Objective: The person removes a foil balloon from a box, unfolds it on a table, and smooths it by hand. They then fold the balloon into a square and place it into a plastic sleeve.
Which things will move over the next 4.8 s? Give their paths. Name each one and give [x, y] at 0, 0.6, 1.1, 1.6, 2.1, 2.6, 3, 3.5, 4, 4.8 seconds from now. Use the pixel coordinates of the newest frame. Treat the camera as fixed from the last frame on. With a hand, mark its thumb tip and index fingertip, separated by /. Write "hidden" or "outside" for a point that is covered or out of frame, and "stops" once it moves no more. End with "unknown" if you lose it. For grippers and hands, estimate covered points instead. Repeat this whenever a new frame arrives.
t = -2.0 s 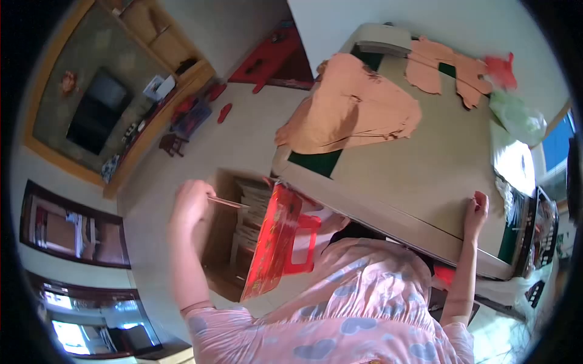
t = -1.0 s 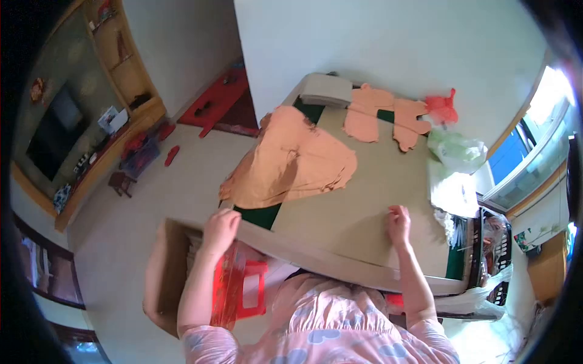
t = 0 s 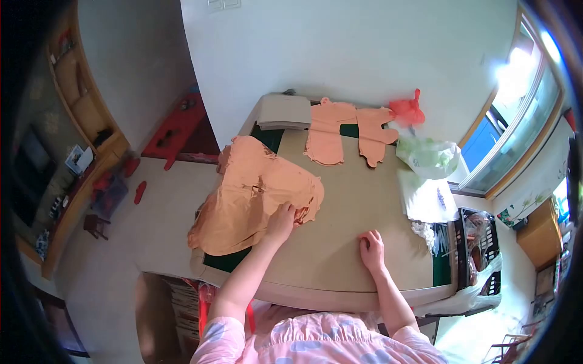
rose-gold A-shaped foil balloon: [258, 193] [258, 193] [256, 193] [254, 192] [256, 192] [255, 190] [264, 191] [227, 182] [163, 186] [149, 155]
left hand: [296, 218]/[294, 210] [289, 207]/[285, 206] [289, 208]/[287, 202] [294, 205]/[292, 195] [293, 200]/[295, 192] [282, 191]/[284, 191] [246, 167]/[257, 167] [156, 147]/[163, 141] [105, 172]/[112, 163] [117, 125]/[121, 122]
right hand: [364, 240]/[361, 238] [362, 241]/[360, 239] [310, 211]/[306, 204] [307, 213]/[302, 203] [302, 210]/[301, 200] [306, 201]/[308, 189] [301, 205]/[300, 192] [301, 204]/[300, 192] [301, 205]/[300, 193] [306, 206]/[305, 188]

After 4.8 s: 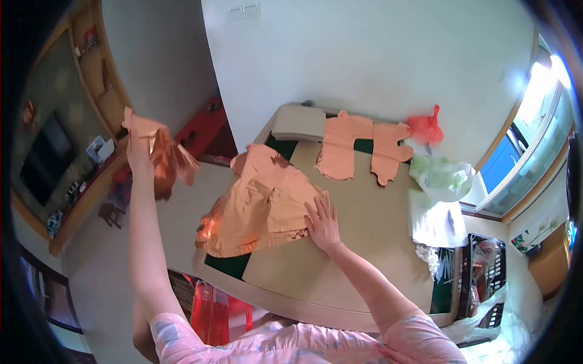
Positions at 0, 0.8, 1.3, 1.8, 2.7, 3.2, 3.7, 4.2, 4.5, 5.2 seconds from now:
rose-gold A-shaped foil balloon: [162, 157] [345, 157] [353, 246] [364, 232] [372, 227] [372, 227] [372, 227] [329, 229] [327, 228] [322, 225]
rose-gold lobed foil balloon: [389, 152] [389, 152] [389, 152] [389, 152] [390, 146] [393, 138] [403, 138] [369, 229] [371, 233] [369, 237]
left hand: [132, 128]/[137, 125] [347, 204]/[362, 188] [339, 293]/[357, 286] [333, 285]/[348, 280] [366, 208]/[371, 197] [378, 193]/[378, 180] [375, 206]/[377, 189] [333, 275]/[337, 255] stops
right hand: [308, 219]/[309, 202] [362, 261]/[371, 244] [396, 278]/[397, 270] [394, 253]/[405, 236] [381, 172]/[384, 173] [406, 128]/[409, 130] [402, 151]/[405, 149] [359, 282]/[362, 279] [365, 267]/[367, 262] [358, 261]/[365, 246]

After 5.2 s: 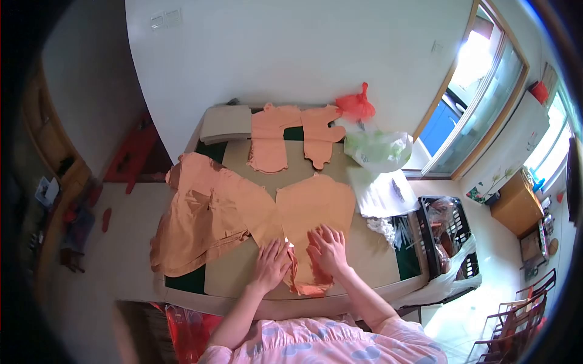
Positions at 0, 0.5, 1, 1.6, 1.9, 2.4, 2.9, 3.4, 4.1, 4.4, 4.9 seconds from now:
rose-gold A-shaped foil balloon: [264, 221] [273, 218] [274, 224] [273, 225] [274, 225] [268, 227] [269, 221] [269, 219] [268, 220] [267, 219] [262, 202]
left hand: [290, 264]/[287, 243] [285, 253]/[284, 235] [298, 279]/[308, 263] [297, 285]/[304, 275] [302, 279]/[304, 271] [283, 283]/[284, 265] [296, 270]/[295, 251] [300, 265]/[298, 245] [294, 261]/[291, 242] [294, 260]/[291, 241] [274, 215]/[273, 197]
right hand: [311, 248]/[314, 232] [314, 238]/[316, 223] [309, 243]/[311, 227] [308, 238]/[310, 222] [309, 241]/[312, 224] [306, 253]/[309, 235] [316, 235]/[319, 219] [327, 229]/[331, 215] [324, 231]/[327, 218] [323, 233]/[326, 220] [318, 211]/[319, 194]

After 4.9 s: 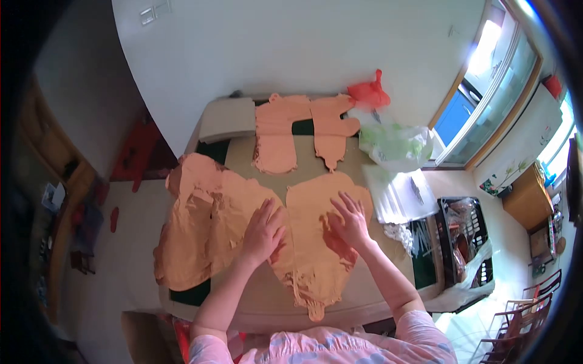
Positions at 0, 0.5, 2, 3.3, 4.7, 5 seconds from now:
rose-gold curved foil balloon: [275, 135] [275, 135] [276, 142] [313, 113] [326, 234] [321, 236]
left hand: [283, 228]/[281, 208] [280, 180]/[281, 168] [273, 169]/[271, 153] [288, 135]/[269, 109] [318, 243]/[325, 234] [306, 285]/[315, 279]
right hand: [331, 220]/[333, 200] [331, 171]/[331, 168] [294, 148]/[294, 150] [346, 92]/[343, 88] [342, 191]/[337, 180] [335, 199]/[327, 184]

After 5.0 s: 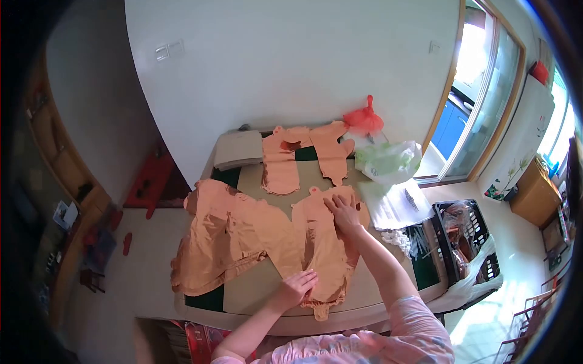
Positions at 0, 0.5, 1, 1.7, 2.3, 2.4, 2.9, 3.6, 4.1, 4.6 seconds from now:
left hand: [311, 285]/[318, 278] [305, 285]/[314, 277] [309, 285]/[314, 279] [299, 272]/[295, 254] [293, 272]/[287, 256] [305, 269]/[300, 252] [316, 269]/[314, 254] [315, 267]/[313, 251] [327, 275]/[327, 258] [327, 275]/[327, 259]
right hand: [335, 212]/[326, 199] [339, 239]/[337, 224] [342, 248]/[340, 237] [342, 247]/[340, 237] [341, 247]/[340, 236] [341, 247]/[340, 236] [341, 247]/[340, 237] [341, 248]/[340, 237] [341, 249]/[340, 238] [347, 244]/[351, 236]

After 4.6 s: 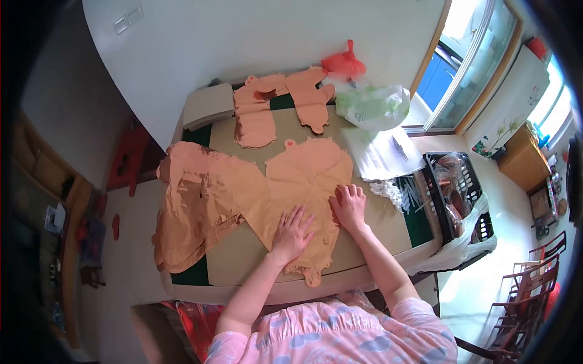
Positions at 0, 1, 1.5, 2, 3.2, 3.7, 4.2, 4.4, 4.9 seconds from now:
left hand: [313, 233]/[311, 215] [307, 231]/[307, 218] [309, 235]/[311, 220] [309, 235]/[311, 220] [309, 235]/[310, 222] [306, 216]/[307, 206] [309, 204]/[305, 188] stops
right hand: [333, 198]/[337, 189] [331, 206]/[327, 198] [331, 206]/[326, 196] [338, 201]/[343, 195] [316, 214]/[316, 197] [316, 215]/[314, 198] [315, 214]/[313, 198] [315, 215]/[313, 199] [333, 155]/[339, 146]

